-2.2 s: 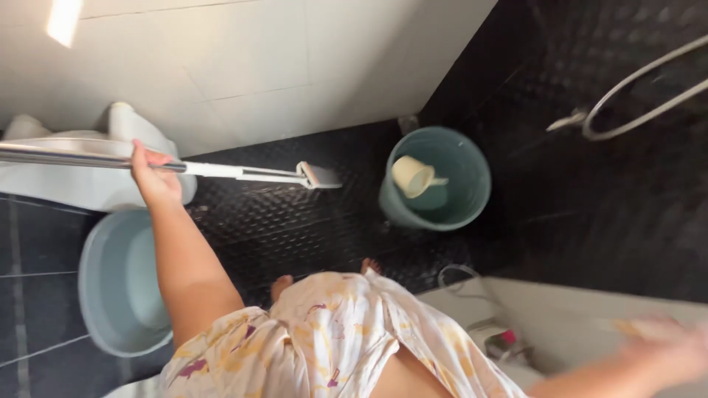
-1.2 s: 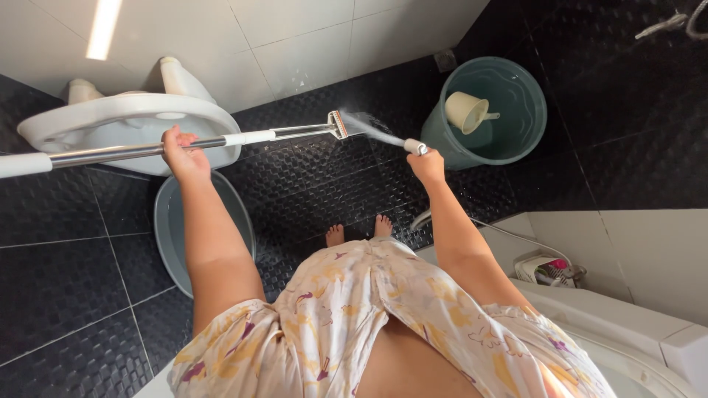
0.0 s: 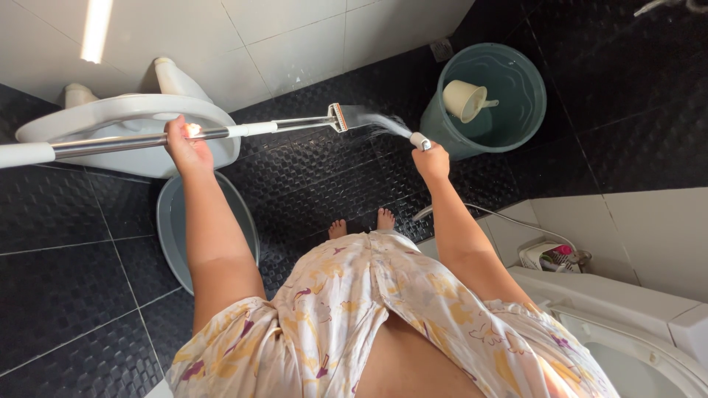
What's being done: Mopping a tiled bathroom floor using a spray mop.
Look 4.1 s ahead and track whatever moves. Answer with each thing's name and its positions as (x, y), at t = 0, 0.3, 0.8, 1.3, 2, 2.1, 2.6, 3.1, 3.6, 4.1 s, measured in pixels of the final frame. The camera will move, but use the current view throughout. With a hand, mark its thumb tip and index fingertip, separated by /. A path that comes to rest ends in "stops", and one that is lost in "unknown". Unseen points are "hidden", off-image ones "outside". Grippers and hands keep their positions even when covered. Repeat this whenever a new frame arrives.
white and steel flat mop: (201, 134) (201, 132) (201, 129) (202, 127) (203, 127) (204, 127) (203, 126) (204, 124) (206, 121) (195, 121)
left hand: (176, 117)/(176, 126) (176, 116)/(176, 123) (179, 112)/(178, 119) (180, 110)/(178, 112) (181, 108)/(179, 110) (181, 109)/(179, 109) (182, 107)/(179, 111) (182, 105)/(179, 111) (184, 102)/(179, 109) (186, 98)/(182, 105)
right hand: (419, 149)/(422, 145) (421, 151)/(424, 145) (410, 144)/(413, 142) (406, 145)/(410, 144) (417, 149)/(421, 143) (413, 150)/(417, 142) (404, 151)/(407, 143) (417, 152)/(420, 148) (411, 149)/(416, 140) (408, 140)/(412, 137)

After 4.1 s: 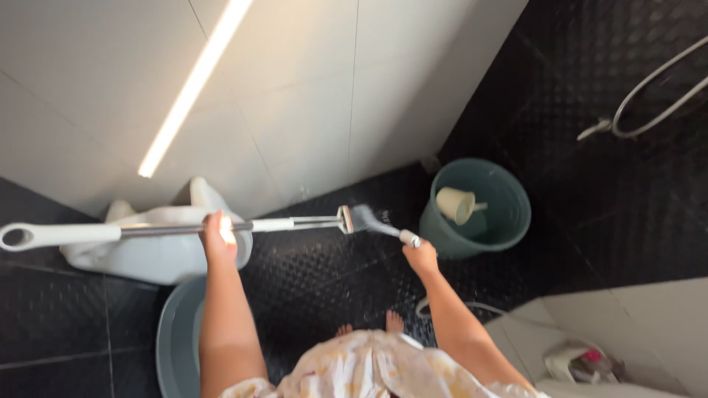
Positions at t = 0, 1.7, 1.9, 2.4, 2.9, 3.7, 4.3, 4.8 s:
white and steel flat mop: (221, 228) (403, 142) (394, 138) (432, 94) (438, 134) (426, 143) (374, 125) (380, 138)
white bidet sprayer with hose: (410, 239) outside outside outside stops
left hand: (217, 209)/(212, 215) (405, 118)/(400, 129) (407, 123)/(402, 135) (450, 83)/(437, 100) (450, 119)/(433, 124) (443, 132)/(430, 134) (389, 107)/(378, 111) (396, 132)/(384, 136)
right hand: (408, 240)/(412, 237) outside outside (433, 179)/(449, 154) (419, 153)/(415, 154) (391, 160)/(402, 157) (350, 146)/(355, 147) (347, 152)/(353, 143)

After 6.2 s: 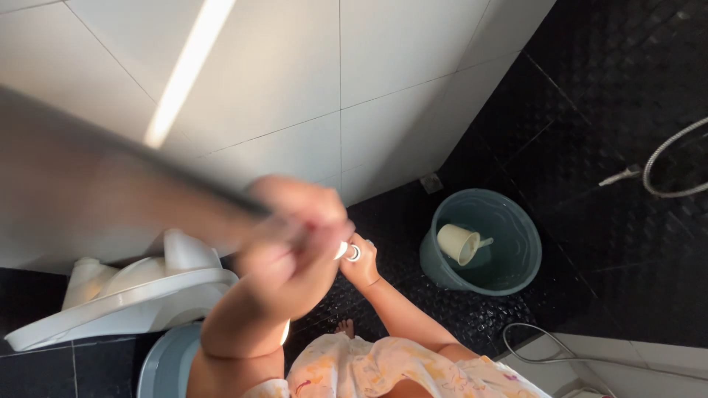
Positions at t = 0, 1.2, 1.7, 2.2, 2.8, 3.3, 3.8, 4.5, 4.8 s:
white and steel flat mop: (326, 241) (311, 256) (328, 224) (394, 234) (502, 380) outside outside outside outside
left hand: (335, 219)/(309, 222) (33, 227)/(65, 222) (365, 214)/(346, 219) (439, 238)/(422, 234) outside outside unknown
right hand: (336, 246)/(344, 246) (352, 245)/(359, 249) (330, 241)/(332, 239) (374, 253)/(381, 248) (450, 375)/(463, 368) outside unknown

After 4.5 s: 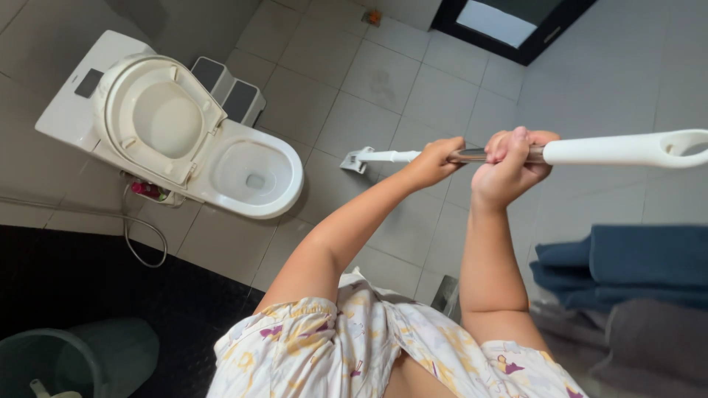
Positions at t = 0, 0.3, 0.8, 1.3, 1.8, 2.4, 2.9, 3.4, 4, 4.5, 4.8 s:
white and steel flat mop: (459, 156) (431, 109) (405, 38) (372, 17) outside outside outside outside outside outside outside
left hand: (466, 159)/(459, 149) (443, 122)/(437, 116) (402, 70)/(399, 55) (363, 49)/(359, 35) (349, 9)/(342, 8) outside outside outside outside outside outside
right hand: (527, 127)/(530, 140) (461, 78)/(467, 83) outside/(446, 4) (408, 2)/(415, 2) outside outside outside outside outside outside outside

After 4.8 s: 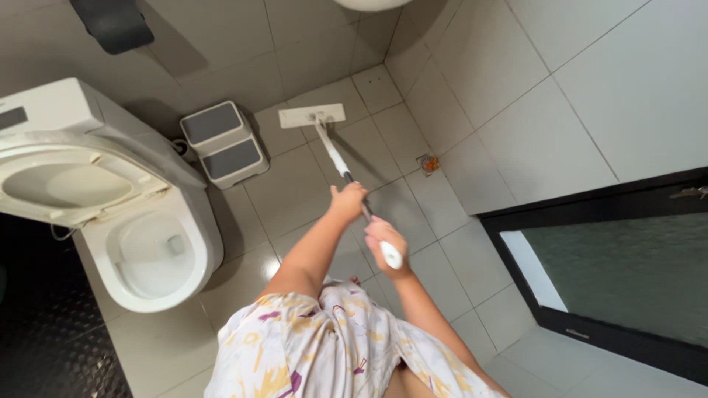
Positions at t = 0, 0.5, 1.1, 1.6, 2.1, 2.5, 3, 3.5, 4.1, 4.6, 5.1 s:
white and steel flat mop: (358, 197) (336, 197) (318, 211) (364, 280) (352, 309) (356, 326) (367, 229) (400, 328) (408, 285) (369, 327) (365, 348)
left hand: (364, 208)/(366, 202) (353, 205)/(348, 200) (328, 226)/(332, 216) (371, 293)/(375, 285) (357, 311)/(359, 297) (371, 325)/(367, 319) (364, 235)/(371, 231) (384, 338)/(383, 335) (396, 286)/(399, 292) (358, 321)/(363, 328) (357, 340)/(371, 340)
right hand: (373, 237)/(373, 237) (348, 248)/(357, 251) (309, 260)/(319, 263) (358, 351)/(361, 356) (339, 386)/(346, 391) outside (344, 291)/(356, 294) outside (383, 318)/(383, 329) (332, 385)/(329, 396) outside

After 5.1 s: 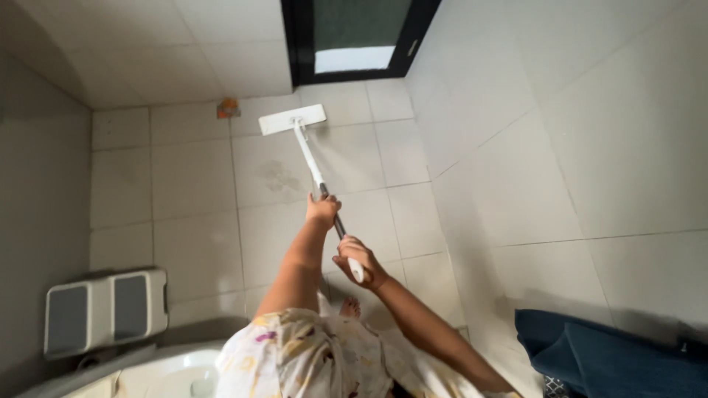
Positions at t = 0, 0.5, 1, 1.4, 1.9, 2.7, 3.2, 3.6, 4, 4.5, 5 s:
white and steel flat mop: (331, 207) (416, 252) (380, 168) (426, 161) (439, 153) (447, 203) (437, 226) (400, 249) (373, 296) (336, 278) (393, 290)
left hand: (336, 219)/(341, 207) (418, 267)/(428, 263) (380, 188)/(384, 182) (427, 187)/(435, 189) (430, 171)/(429, 167) (445, 209)/(444, 206) (444, 234)/(433, 231) (404, 251)/(401, 245) (384, 295)/(383, 288) (344, 273)/(344, 267) (409, 275)/(403, 273)
right hand: (340, 254)/(345, 255) (449, 304)/(463, 311) (392, 212)/(400, 214) (438, 181)/(449, 190) (450, 168)/(460, 174) (452, 236)/(466, 236) (454, 250)/(467, 255) (402, 292)/(417, 295) (394, 344)/(411, 345) (347, 327)/(358, 325) (428, 331)/(434, 318)

